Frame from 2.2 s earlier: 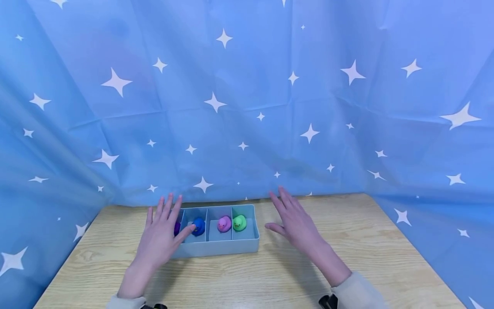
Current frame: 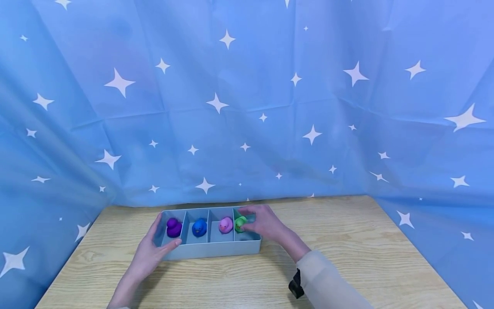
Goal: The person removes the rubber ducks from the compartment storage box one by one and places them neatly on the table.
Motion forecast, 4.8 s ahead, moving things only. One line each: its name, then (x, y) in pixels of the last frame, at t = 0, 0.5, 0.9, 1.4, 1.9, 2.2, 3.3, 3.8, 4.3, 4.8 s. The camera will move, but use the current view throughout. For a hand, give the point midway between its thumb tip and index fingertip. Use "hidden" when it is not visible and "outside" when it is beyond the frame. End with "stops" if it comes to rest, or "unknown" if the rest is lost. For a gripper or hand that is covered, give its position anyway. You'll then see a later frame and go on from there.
green rubber duck: (240, 223) (240, 223) (240, 223) (240, 227) (241, 230) (241, 228) (243, 223) (250, 218) (268, 220) (276, 230)
right hand: (245, 220) (244, 221) (244, 221) (245, 224) (245, 228) (244, 227) (246, 221) (254, 216) (273, 218) (281, 227)

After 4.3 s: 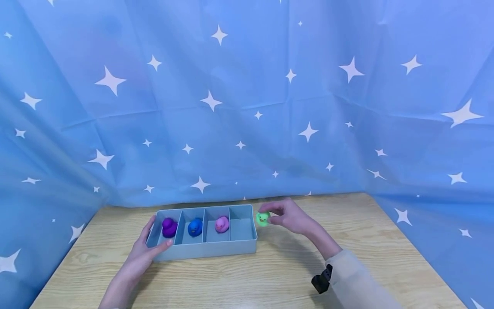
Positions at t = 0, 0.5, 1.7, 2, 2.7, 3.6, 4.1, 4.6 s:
green rubber duck: (263, 219) (271, 229) stops
right hand: (269, 217) (278, 226) (279, 225) (272, 218) (236, 217) (223, 221) (221, 224) (225, 222)

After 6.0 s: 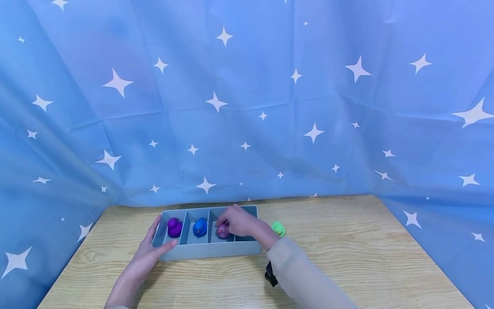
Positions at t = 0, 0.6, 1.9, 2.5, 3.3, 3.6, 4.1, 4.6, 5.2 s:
pink rubber duck: (223, 230) (222, 229) (263, 210) (285, 218) (298, 230) stops
right hand: (226, 229) (225, 228) (269, 211) (294, 220) (304, 233) (304, 233) (304, 233) (303, 230) (285, 214)

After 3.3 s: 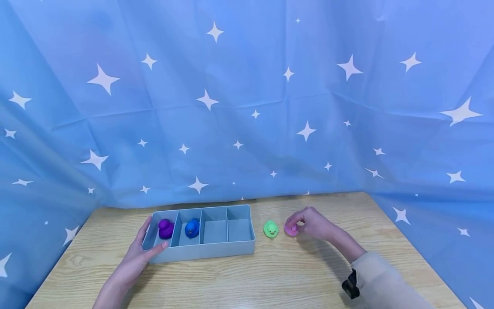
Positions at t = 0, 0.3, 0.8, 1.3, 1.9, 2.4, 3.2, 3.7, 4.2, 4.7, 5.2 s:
right hand: (297, 231) (297, 232) (298, 232) (296, 228) (279, 214) (243, 217) (194, 225) (189, 223) (191, 222) (193, 224) (194, 227)

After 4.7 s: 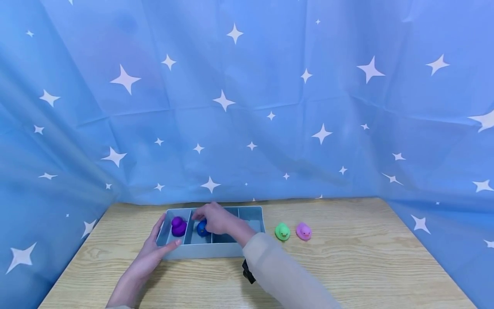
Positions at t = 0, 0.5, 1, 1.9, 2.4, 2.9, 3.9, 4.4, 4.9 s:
blue rubber duck: (202, 228) (202, 228) (199, 230) (198, 229) (218, 220) (254, 213) (312, 218) (323, 224) (325, 231)
right hand: (206, 223) (206, 227) (203, 228) (204, 227) (223, 218) (260, 213) (320, 218) (331, 224) (333, 232)

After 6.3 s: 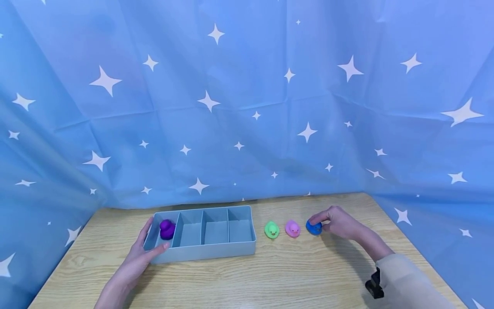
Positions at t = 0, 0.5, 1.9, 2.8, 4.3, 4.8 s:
right hand: (321, 228) (322, 228) (258, 214) (205, 217) (167, 224) (166, 224)

